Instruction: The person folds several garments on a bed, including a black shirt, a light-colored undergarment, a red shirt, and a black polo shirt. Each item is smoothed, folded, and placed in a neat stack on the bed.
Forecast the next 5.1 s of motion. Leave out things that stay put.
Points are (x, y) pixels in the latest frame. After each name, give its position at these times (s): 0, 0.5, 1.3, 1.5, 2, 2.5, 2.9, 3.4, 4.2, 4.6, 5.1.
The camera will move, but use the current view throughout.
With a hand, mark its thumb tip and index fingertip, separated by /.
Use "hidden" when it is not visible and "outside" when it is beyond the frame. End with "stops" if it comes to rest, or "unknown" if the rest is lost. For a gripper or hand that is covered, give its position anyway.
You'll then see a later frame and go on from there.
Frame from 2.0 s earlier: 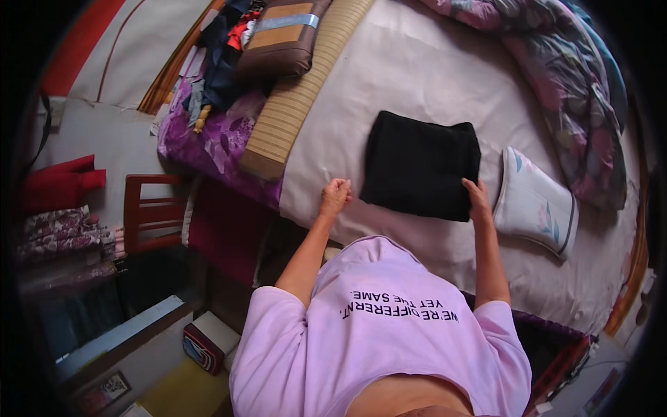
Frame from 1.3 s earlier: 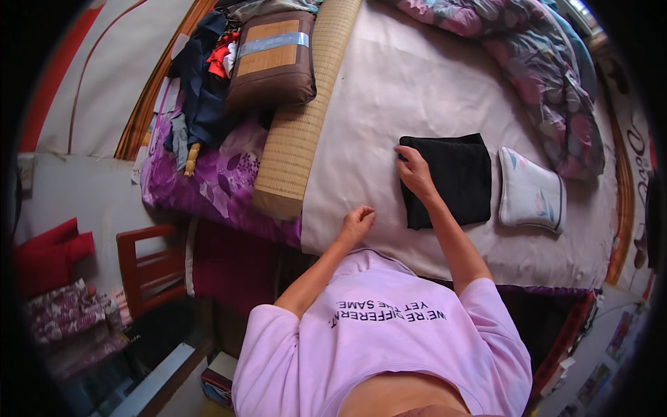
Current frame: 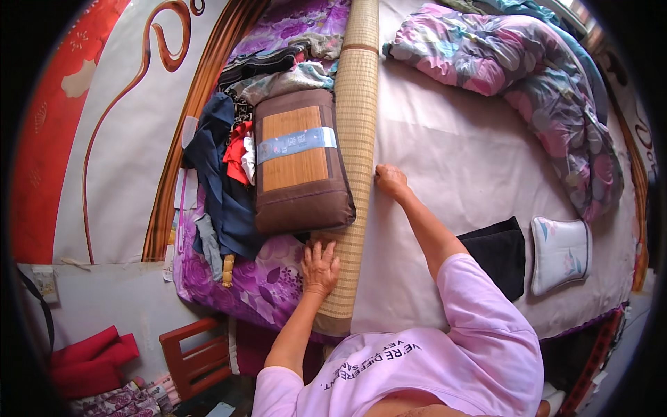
brown bamboo pillow: (300, 160) (300, 160) (297, 160) (306, 161) (316, 147) (397, 151) (415, 181) stops
white undergarment: (248, 156) (248, 156) (248, 156) (248, 156) (248, 156) (248, 156) (258, 140) (258, 149) (226, 253) (215, 277) (329, 302)
black buttoned trousers: hidden hidden hidden hidden (254, 182) (254, 182) (254, 182) (287, 180) (264, 273) (322, 353) (417, 268)
left hand: (336, 261)/(332, 243) (342, 257)/(336, 240) (264, 203)/(260, 197) (265, 189)/(263, 188) (292, 172)/(288, 153) (415, 219)/(414, 196) (281, 159)/(269, 140) (267, 175)/(266, 173) (242, 267)/(242, 241) (232, 285)/(228, 248) (305, 286)/(307, 275)
right hand: (377, 177)/(379, 175) (398, 230)/(400, 230) (353, 172)/(354, 169) (341, 161)/(342, 161) (365, 157)/(361, 156) (424, 204)/(413, 193) (400, 239)/(391, 236) (371, 239)/(366, 236) (318, 215)/(315, 209) (475, 214)/(460, 187) (522, 283)/(522, 272)

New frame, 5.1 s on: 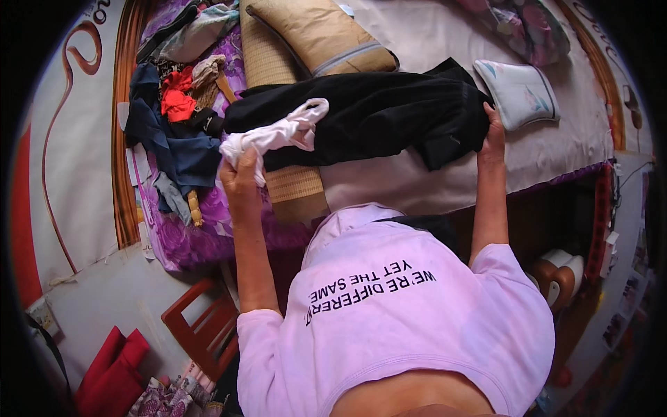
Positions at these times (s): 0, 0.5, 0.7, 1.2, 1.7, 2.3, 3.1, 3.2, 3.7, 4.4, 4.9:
white undergarment: (269, 136) (253, 164) (276, 159) (246, 194) stops
black buttoned trousers: (365, 115) (361, 117) (325, 120) (326, 136) (321, 149) (326, 139) (396, 121) (406, 122) (401, 119) (304, 127) (262, 144)
left hand: (250, 149)/(249, 141) (286, 173)/(278, 174) (308, 166)/(305, 153) (307, 177)/(314, 170) (263, 183)/(269, 162) (334, 175)/(333, 155) (250, 129)/(240, 127) (264, 127)/(255, 124) (270, 133)/(261, 131) (166, 177)/(165, 175) (193, 117)/(171, 119)
right hand: (483, 104)/(477, 95) (465, 86)/(461, 76) (365, 134)/(360, 114) (350, 177)/(345, 172) (404, 160)/(402, 152) (356, 182)/(343, 165) (543, 117)/(524, 91) (561, 123)/(544, 102) (545, 108)/(530, 88) (423, 58)/(378, 32) (296, 152)/(284, 144)

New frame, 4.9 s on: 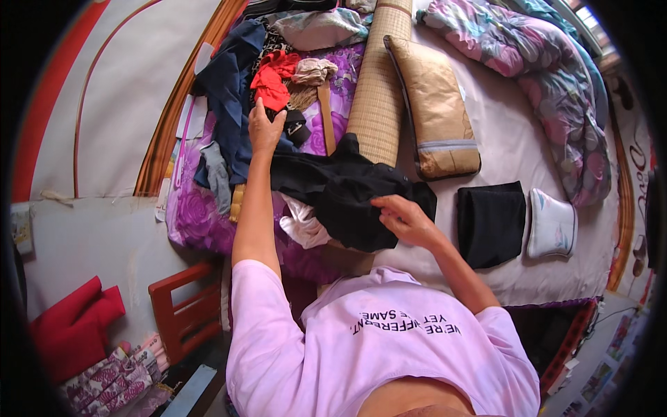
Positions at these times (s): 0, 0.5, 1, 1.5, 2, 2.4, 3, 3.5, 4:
beige underwear: (315, 71) (315, 71) (316, 74) (353, 82) (428, 193) (447, 206) (453, 224) (413, 233) (413, 229)
left hand: (285, 112)/(260, 97) (304, 86)/(293, 66) (307, 80)/(303, 77) (314, 75)/(335, 68) (400, 168)/(421, 166) (412, 192)/(416, 184) (380, 192)/(387, 175) (360, 249)/(358, 238) (399, 267)/(399, 260)
right hand: (384, 218)/(376, 203) (403, 221)/(398, 212) (399, 225)/(394, 217) (423, 158)/(418, 145) (461, 175)/(455, 165) (499, 198)/(500, 188) (520, 216)/(520, 210) (468, 241)/(465, 236) (418, 259)/(419, 254)

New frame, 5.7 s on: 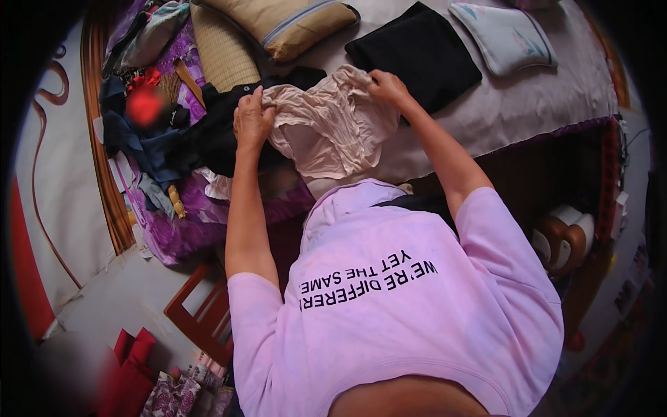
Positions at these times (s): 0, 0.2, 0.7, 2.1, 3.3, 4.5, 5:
folded black garment: (417, 57) (417, 57) (417, 60) outside stops
beige underwear: (329, 123) (332, 125) (333, 126) (339, 128) (387, 126) (433, 25) (435, 28)
left hand: (271, 107)/(261, 88) (269, 112)/(264, 96) (265, 109)/(259, 105) (284, 125)/(281, 119) (302, 153)/(279, 154) outside outside
right hand: (369, 84)/(369, 76) (390, 102)/(387, 96) (441, 84)/(442, 89) (347, 96)/(338, 94) (445, 91)/(450, 95) (518, 15)/(519, 15) (532, 16)/(535, 21)

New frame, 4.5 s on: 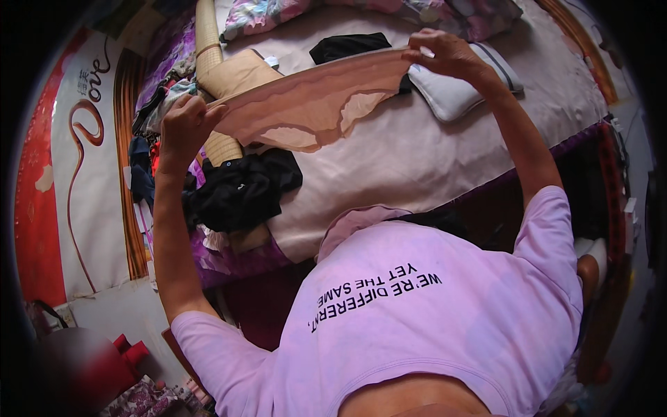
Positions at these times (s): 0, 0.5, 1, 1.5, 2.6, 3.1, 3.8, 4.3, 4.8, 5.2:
beige underwear: (313, 104) (309, 108) (350, 157) (350, 145) (356, 162) (350, 146) stops
left hand: (219, 106)/(200, 115) (224, 105)/(212, 116) (234, 170)/(221, 180) (276, 121)/(269, 112) (354, 227)/(352, 223) (328, 161)/(325, 157) (361, 153)/(349, 135) (352, 164)/(340, 145) (318, 168)/(313, 159) (313, 156)/(306, 153)
right hand: (409, 54)/(417, 51) (416, 48)/(428, 50) (463, 108)/(460, 106) (396, 87)/(396, 84) (398, 214)/(399, 211) (370, 137)/(368, 133) (396, 135)/(399, 127) (370, 140)/(364, 122) (391, 127)/(387, 122) (405, 136)/(395, 122)

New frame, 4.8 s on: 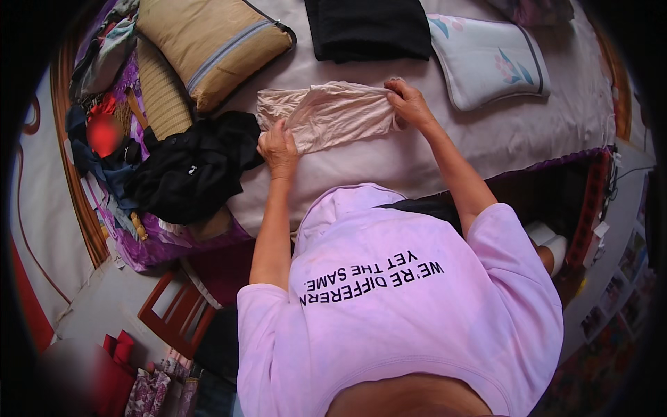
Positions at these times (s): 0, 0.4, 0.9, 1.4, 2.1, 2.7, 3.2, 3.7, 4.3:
beige underwear: (331, 117) (331, 116) (335, 115) (332, 117) (332, 115) (337, 115) (323, 115) (296, 111) (297, 119)
left hand: (289, 132)/(283, 121) (284, 121)/(275, 115) (323, 104)/(315, 103) (317, 110)/(315, 107) (318, 96)/(308, 84) (345, 122)/(334, 98) (360, 124)/(348, 97) (276, 137)/(284, 126) (271, 148)/(271, 145)
right hand: (391, 94)/(386, 85) (406, 110)/(397, 90) (413, 133)/(401, 123) (338, 100)/(328, 90) (364, 92)/(362, 88) (408, 113)/(413, 98) (371, 103)/(370, 81) (279, 131)/(271, 109) (320, 90)/(317, 76)

